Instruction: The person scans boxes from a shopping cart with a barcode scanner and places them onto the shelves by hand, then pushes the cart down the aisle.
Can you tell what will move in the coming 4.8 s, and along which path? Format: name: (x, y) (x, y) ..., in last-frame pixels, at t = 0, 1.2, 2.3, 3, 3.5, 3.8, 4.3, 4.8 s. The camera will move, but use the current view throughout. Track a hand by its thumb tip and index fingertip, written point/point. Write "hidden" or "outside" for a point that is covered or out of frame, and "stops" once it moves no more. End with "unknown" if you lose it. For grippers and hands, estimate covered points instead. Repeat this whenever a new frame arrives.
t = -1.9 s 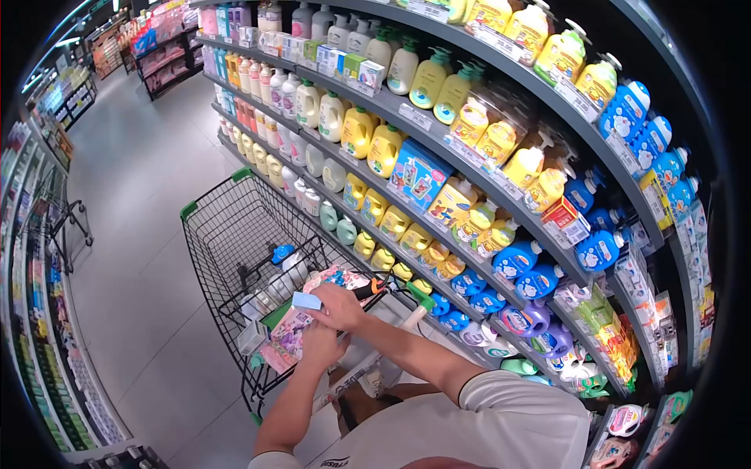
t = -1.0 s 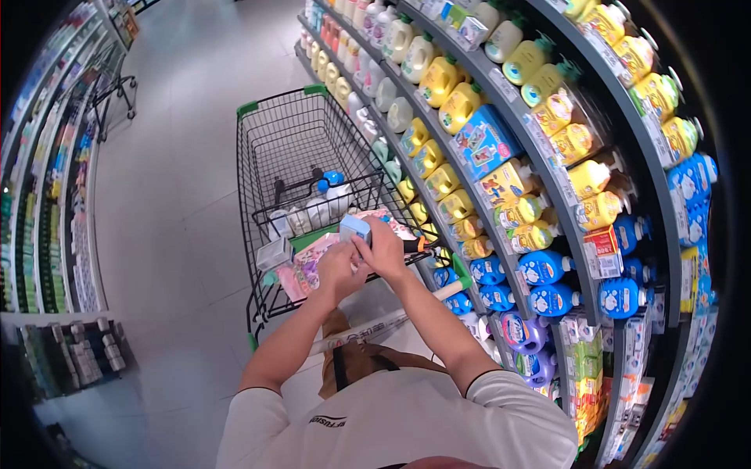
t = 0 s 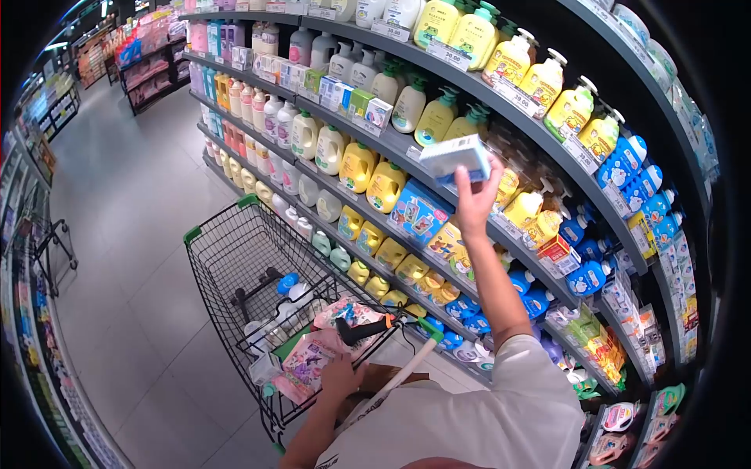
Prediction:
black wire shopping cart: (279, 299) (263, 310) (254, 294) (223, 238) (203, 197) (193, 182) (175, 165) (160, 147)
light blue and white box: (455, 159) (387, 121) stops
black and orange barcode scanner: (358, 331) (358, 331) (343, 313) (313, 271) (274, 232) (255, 219) (231, 199) (213, 180)
left hand: (363, 360)/(349, 353) (364, 361)/(351, 352) (348, 356)/(333, 348) (300, 295)/(288, 289) (261, 243)/(250, 240) (239, 223)/(230, 221) (208, 203)/(202, 200) (186, 178)/(182, 175)
right hand: (459, 168)/(479, 153) (322, 310)/(316, 292) (323, 341)/(326, 331) (276, 274)/(281, 268) (238, 221)/(246, 215) (220, 205)/(227, 201) (191, 180)/(198, 176) (173, 159)/(179, 155)

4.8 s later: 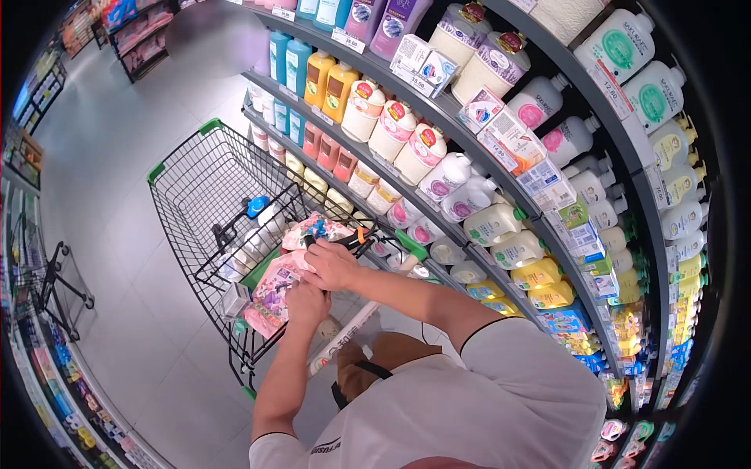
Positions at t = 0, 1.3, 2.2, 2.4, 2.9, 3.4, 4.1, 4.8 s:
black wire shopping cart: (249, 232) (228, 181) (226, 188) (228, 213) (251, 249) (292, 293) (364, 347) (421, 396)
black and orange barcode scanner: (326, 244) (293, 185) (299, 200) (304, 220) (335, 259) (387, 296) (447, 352) (475, 391)
left hand: (327, 293)/(314, 285) (293, 237)/(284, 232) (305, 251)/(294, 244) (309, 265)/(297, 261) (347, 304)/(331, 299) (402, 339)/(380, 333) (447, 382)/(436, 377) (471, 417)/(463, 410)
right hand: (304, 274)/(312, 263) (272, 217)/(280, 206) (282, 229)/(294, 224) (288, 243)/(301, 243) (322, 283)/(335, 282) (374, 324)/(389, 318) (435, 379)/(442, 369) (463, 410)/(469, 406)

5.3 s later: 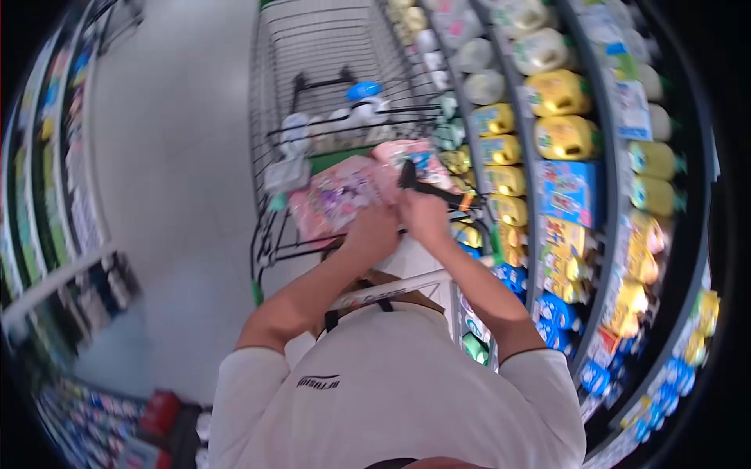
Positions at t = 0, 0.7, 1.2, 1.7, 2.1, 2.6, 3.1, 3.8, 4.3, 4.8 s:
black wire shopping cart: (340, 111) (337, 134) (343, 124) (356, 117) (367, 113) (388, 122) (370, 118) (364, 106) (388, 104) (372, 106)
white box with green stripe: (287, 175) (287, 175) (287, 220) (492, 244) (640, 211) (657, 171) (641, 159) stops
white box with dark blue label: hidden hidden hidden (298, 182) (298, 182) (298, 182) (298, 182) (308, 174) (311, 168) (402, 190)
black and orange barcode scanner: (422, 185) (452, 197) stops
left hand: (395, 235)/(390, 217) (411, 252)/(408, 238) (411, 258)/(410, 243) (403, 256)/(400, 230) (415, 241)/(410, 218) (436, 225)/(421, 221) (411, 218)/(399, 216) (328, 191)/(306, 182) (330, 188)/(312, 169) (404, 216)/(402, 186)
right hand: (398, 201)/(405, 204) (300, 223)/(317, 183) (300, 226)/(312, 183) (507, 213)/(476, 188) (646, 213)/(639, 191) (658, 164)/(668, 163) (649, 148)/(664, 147) (412, 243)/(421, 219) (409, 244)/(419, 219) (416, 228)/(428, 186)

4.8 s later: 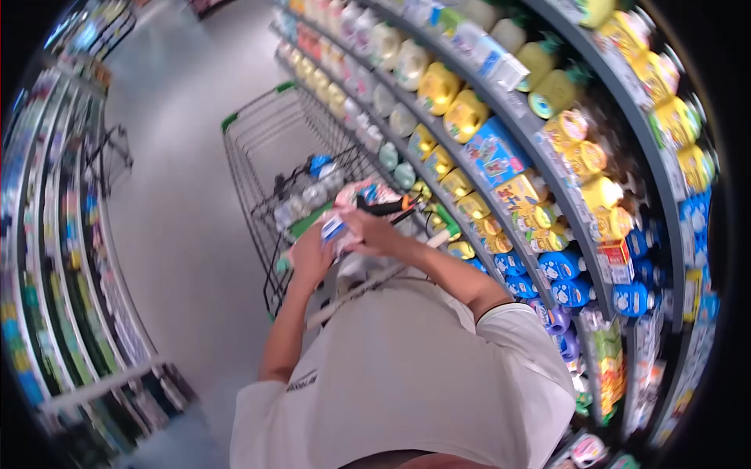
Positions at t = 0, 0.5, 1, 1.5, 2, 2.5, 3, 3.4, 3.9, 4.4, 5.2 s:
black wire shopping cart: (305, 182) (305, 182) (307, 179) (309, 178) (308, 172) (306, 176) (307, 172) (308, 172) (308, 178) (291, 196) (259, 209)
white box with dark blue label: (333, 227) (350, 237) (446, 126) (536, 89) (522, 99) (528, 93) stops
black and orange barcode scanner: (378, 208) (378, 208) (378, 208) (378, 208) (378, 208) (369, 198) (370, 196) (372, 194) (370, 200) (349, 213) (307, 207)
left hand: (333, 242)/(323, 224) (348, 249)/(333, 232) (351, 239)/(340, 238) (352, 236)/(343, 236) (353, 234)/(343, 237) (345, 234)/(336, 233) (344, 233)/(337, 230) (343, 232)/(334, 231) (340, 238)/(332, 242) (345, 253)/(333, 256) (324, 235)/(319, 232)
right hand: (349, 247)/(342, 216) (355, 245)/(347, 225) (445, 129)/(460, 121) (535, 89)/(549, 82) (530, 86)/(547, 75) (367, 204)/(373, 186) (365, 203)/(378, 195) (364, 203)/(377, 194) (365, 208)/(377, 199) (347, 222)/(354, 208) (306, 207)/(311, 198)

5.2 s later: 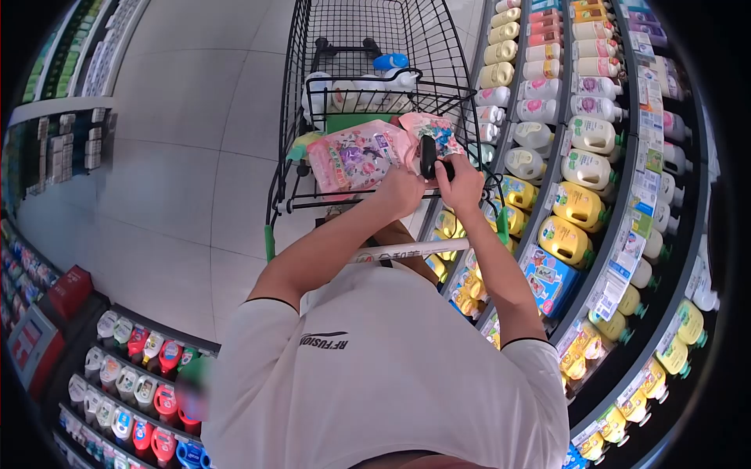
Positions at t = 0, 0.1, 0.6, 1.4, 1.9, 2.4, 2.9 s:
black wire shopping cart: (373, 88) (369, 83) (343, 51) (223, 80) (180, 156) (154, 192) (132, 214)
black and orange barcode scanner: (434, 163) (433, 154) (425, 102) (341, 90) (256, 123) (188, 134) (149, 155)
left hand: (413, 195)/(410, 186) (413, 185)/(411, 178) (415, 139)/(409, 134) (360, 129)/(355, 125) (288, 140)/(287, 138) (224, 146)/(225, 146) (185, 157)/(185, 157)
right hand: (438, 165)/(446, 162) (437, 156)/(446, 154) (429, 99)/(438, 96) (342, 88)/(351, 78) (250, 120)/(257, 102) (183, 126)/(186, 116) (145, 150)/(145, 140)

